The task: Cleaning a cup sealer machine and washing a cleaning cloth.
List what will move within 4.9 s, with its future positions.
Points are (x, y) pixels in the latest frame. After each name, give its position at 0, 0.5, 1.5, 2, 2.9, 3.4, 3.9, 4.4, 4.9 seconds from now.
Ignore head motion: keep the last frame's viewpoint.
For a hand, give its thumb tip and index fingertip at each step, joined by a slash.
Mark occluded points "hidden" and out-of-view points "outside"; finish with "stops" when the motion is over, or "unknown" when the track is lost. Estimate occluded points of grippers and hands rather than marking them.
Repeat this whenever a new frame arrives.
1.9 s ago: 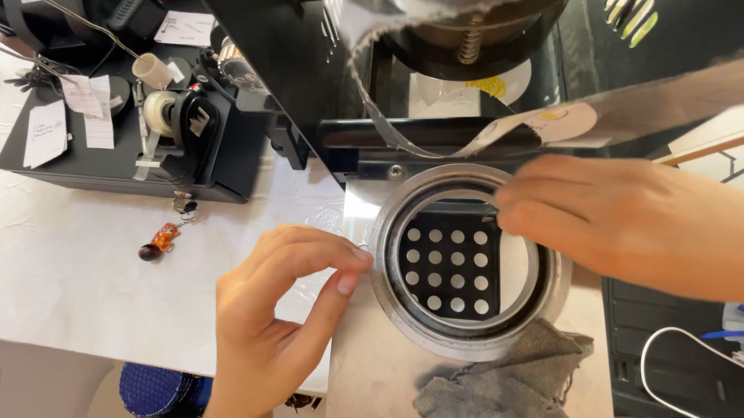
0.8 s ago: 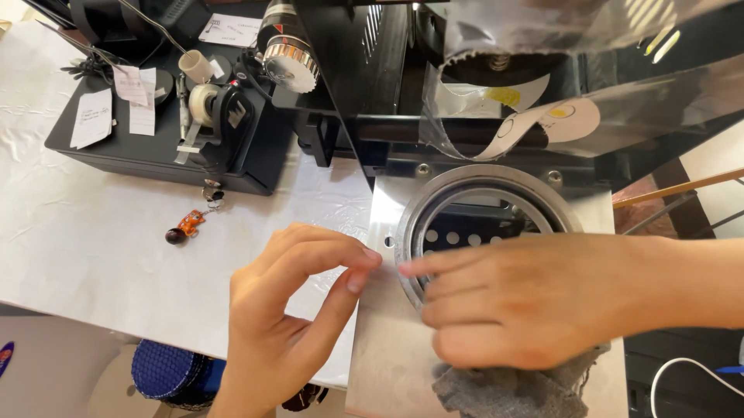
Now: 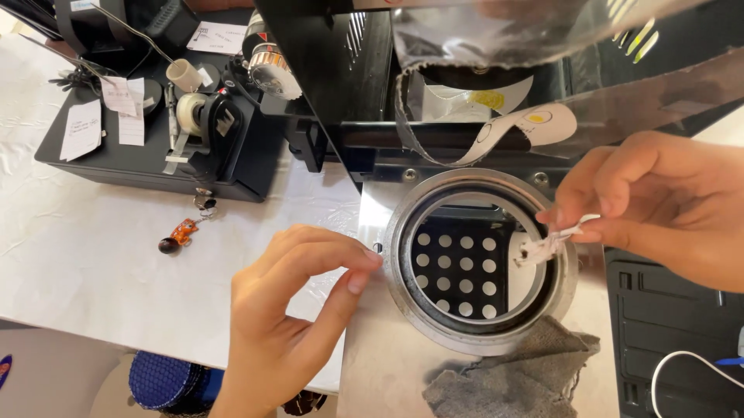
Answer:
grey cleaning cloth: (515, 376) (515, 376) (388, 258) outside (413, 268) outside outside outside outside
crumpled white tissue: (546, 245) (542, 251) (666, 239) (661, 270) (737, 274) outside outside outside outside
left hand: (356, 273)/(360, 259) (374, 269)/(378, 258) (351, 270)/(353, 251) outside (342, 323)/(368, 316) outside outside outside outside
right hand: (591, 226)/(606, 213) (582, 239)/(561, 227) (680, 244)/(684, 213) (679, 272)/(694, 254) outside/(736, 281) unknown

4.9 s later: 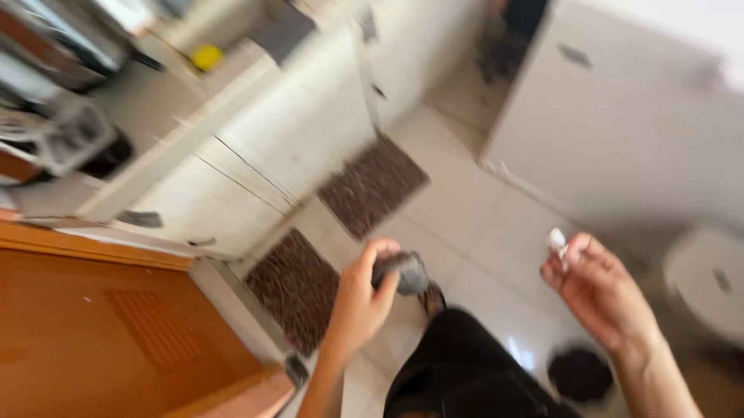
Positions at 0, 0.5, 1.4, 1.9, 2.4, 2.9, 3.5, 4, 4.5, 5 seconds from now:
grey cleaning cloth: (402, 272) (248, 110) outside outside (250, 32) (238, 7) (235, 22) (239, 28) (241, 16) (257, 40)
crumpled white tissue: (558, 244) (322, 74) outside outside hidden hidden hidden hidden hidden hidden
left hand: (396, 277)/(396, 255) (247, 110)/(239, 95) outside outside (241, 31)/(242, 36) (239, 11)/(243, 11) (226, 23)/(219, 25) (254, 31)/(242, 25) outside/(227, 7) (243, 27)/(253, 29)
right hand: (573, 254)/(573, 258) (329, 78)/(323, 75) outside outside outside outside (233, 8)/(235, 13) (243, 2)/(242, 6) (244, 4)/(238, 8) (248, 21)/(242, 30)

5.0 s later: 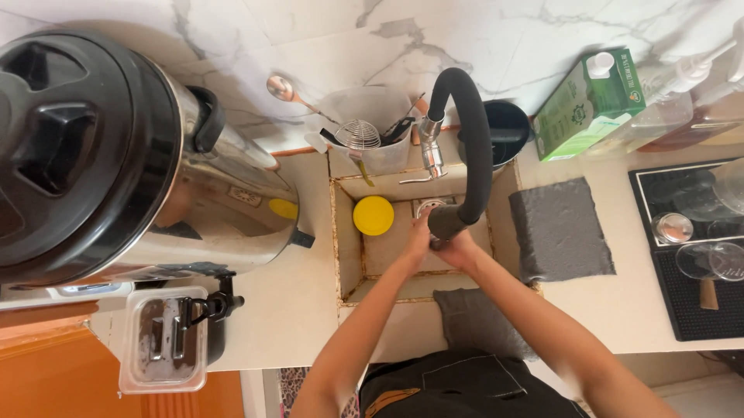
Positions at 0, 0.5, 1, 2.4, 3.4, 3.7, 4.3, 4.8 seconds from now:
grey cleaning cloth: (436, 243) (417, 243) (410, 237) (441, 251) hidden hidden (431, 236) (429, 239)
left hand: (432, 209)/(442, 211) (408, 239)/(400, 232) (396, 238)/(395, 221) (439, 212)/(450, 214) (427, 211)/(439, 211) (443, 222)/(451, 229) (408, 236)/(410, 231) (412, 212)/(429, 219)
right hand: (443, 211)/(427, 211) (435, 242)/(434, 227) (450, 241)/(442, 225) (437, 197)/(435, 194) (414, 213)/(420, 217) (410, 227)/(414, 228) (457, 233)/(449, 220) (399, 226)/(412, 231)

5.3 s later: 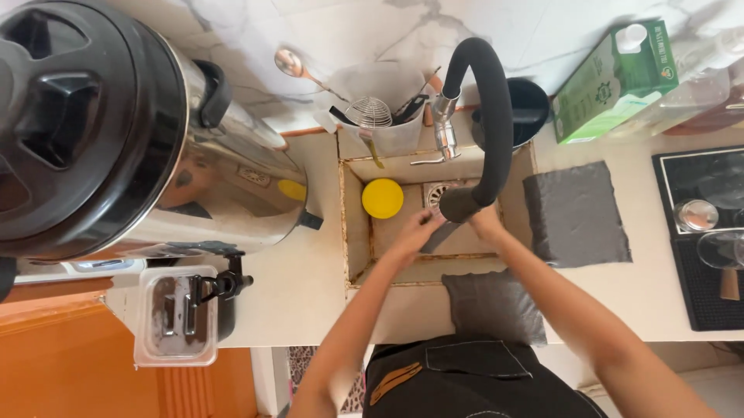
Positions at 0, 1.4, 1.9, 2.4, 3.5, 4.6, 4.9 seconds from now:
grey cleaning cloth: (439, 236) (424, 209) (427, 214) (430, 219) (436, 224) (450, 220) (433, 200)
left hand: (436, 210)/(442, 213) (407, 193)/(413, 197) (436, 198)/(451, 203) (414, 196)/(423, 195) (451, 236)/(444, 204) (451, 191)/(447, 170) (440, 198)/(443, 177)
right hand: (460, 198)/(458, 187) (457, 188)/(453, 186) (416, 212)/(421, 217) (459, 212)/(452, 209) (440, 229)/(441, 219) (452, 186)/(436, 189) (455, 185)/(442, 184)

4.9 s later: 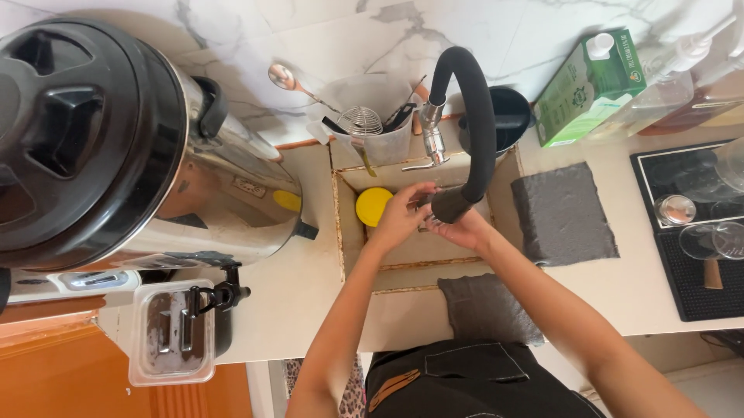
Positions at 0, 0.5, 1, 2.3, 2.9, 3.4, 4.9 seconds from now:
grey cleaning cloth: (424, 209) (427, 233) (417, 220) (429, 220) (450, 221) (434, 211) (428, 226)
chrome faucet lever: (418, 167) (418, 167) (418, 167) (418, 167) (418, 167) (419, 160) (442, 148)
left hand: (431, 206)/(433, 186) (422, 200)/(415, 213) (406, 196)/(402, 202) (449, 226)/(435, 202) (442, 201)/(437, 176) (413, 160)/(427, 168) (402, 219)/(398, 213)
right hand: (444, 194)/(432, 193) (431, 221)/(429, 206) (445, 215)/(437, 200) (490, 188)/(477, 190) (438, 184)/(417, 187) (448, 180)/(427, 189) (439, 222)/(429, 213)

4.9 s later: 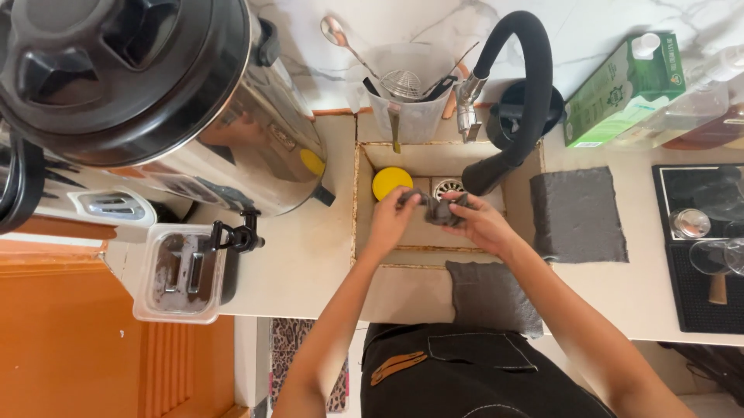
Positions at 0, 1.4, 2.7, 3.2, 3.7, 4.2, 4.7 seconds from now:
grey cleaning cloth: (442, 209) (387, 228) (397, 286) (402, 288) (325, 286) (368, 267) (376, 288)
left hand: (419, 198)/(415, 192) (351, 236)/(352, 227) (373, 304)/(377, 264) (373, 293)/(379, 262) (340, 292)/(321, 264) (399, 261)/(376, 231) (362, 289)/(359, 265)
right hand: (453, 206)/(444, 197) (425, 226)/(428, 217) (407, 253)/(408, 237) (430, 253)/(424, 233) (422, 274)/(412, 261) (438, 279)/(430, 267) (404, 262)/(406, 252)

